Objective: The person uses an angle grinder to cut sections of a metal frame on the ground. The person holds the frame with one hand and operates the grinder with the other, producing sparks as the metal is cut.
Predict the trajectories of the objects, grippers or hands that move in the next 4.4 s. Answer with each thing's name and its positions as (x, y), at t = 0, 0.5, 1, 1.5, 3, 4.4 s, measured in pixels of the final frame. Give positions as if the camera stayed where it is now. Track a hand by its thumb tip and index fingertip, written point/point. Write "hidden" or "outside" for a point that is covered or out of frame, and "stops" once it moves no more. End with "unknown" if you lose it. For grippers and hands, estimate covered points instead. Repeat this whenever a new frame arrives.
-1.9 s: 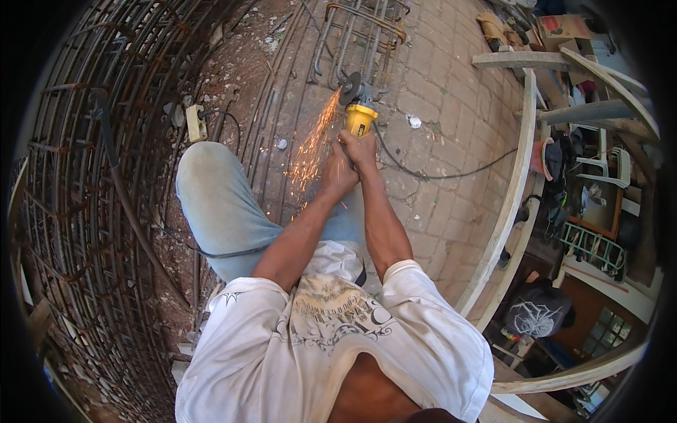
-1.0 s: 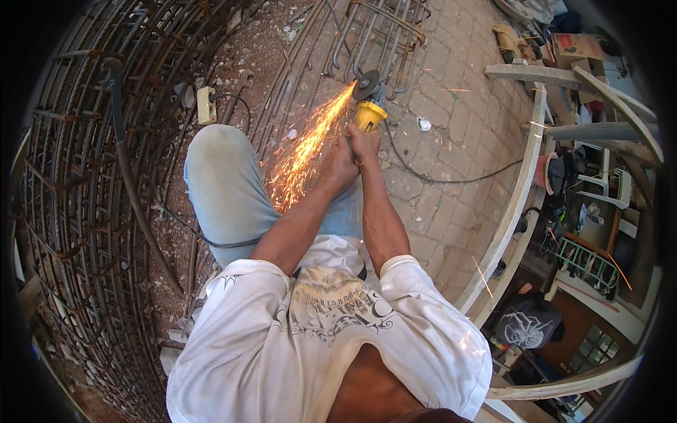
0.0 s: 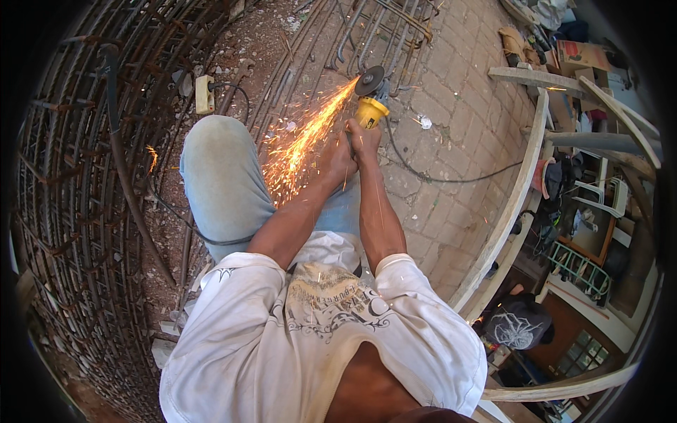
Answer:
yellow angle grinder: (371, 109) (370, 109) (372, 109) (371, 109) (373, 126) (374, 112)
left hand: (362, 155)/(343, 135) (361, 154)/(344, 136) (363, 152)/(345, 132) (360, 155)/(344, 130) (358, 171)/(345, 148) (381, 158)/(359, 140)
right hand: (349, 122)/(357, 122) (349, 122)/(357, 122) (350, 122)/(356, 121) (350, 121)/(357, 121) (349, 136)/(361, 137) (356, 130)/(370, 125)

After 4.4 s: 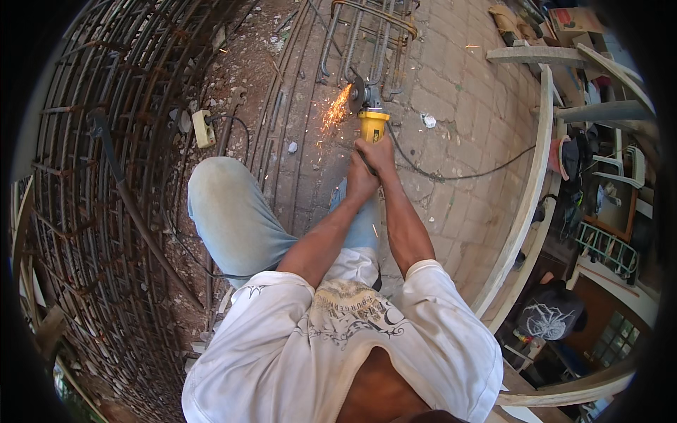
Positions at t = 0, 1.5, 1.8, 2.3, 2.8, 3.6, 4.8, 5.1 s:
left hand: (386, 166)/(362, 151) (386, 164)/(363, 150) (384, 164)/(361, 151) (383, 167)/(359, 152) (373, 175)/(352, 158) (372, 176)/(349, 157) (377, 170)/(355, 153) (378, 170)/(355, 151)

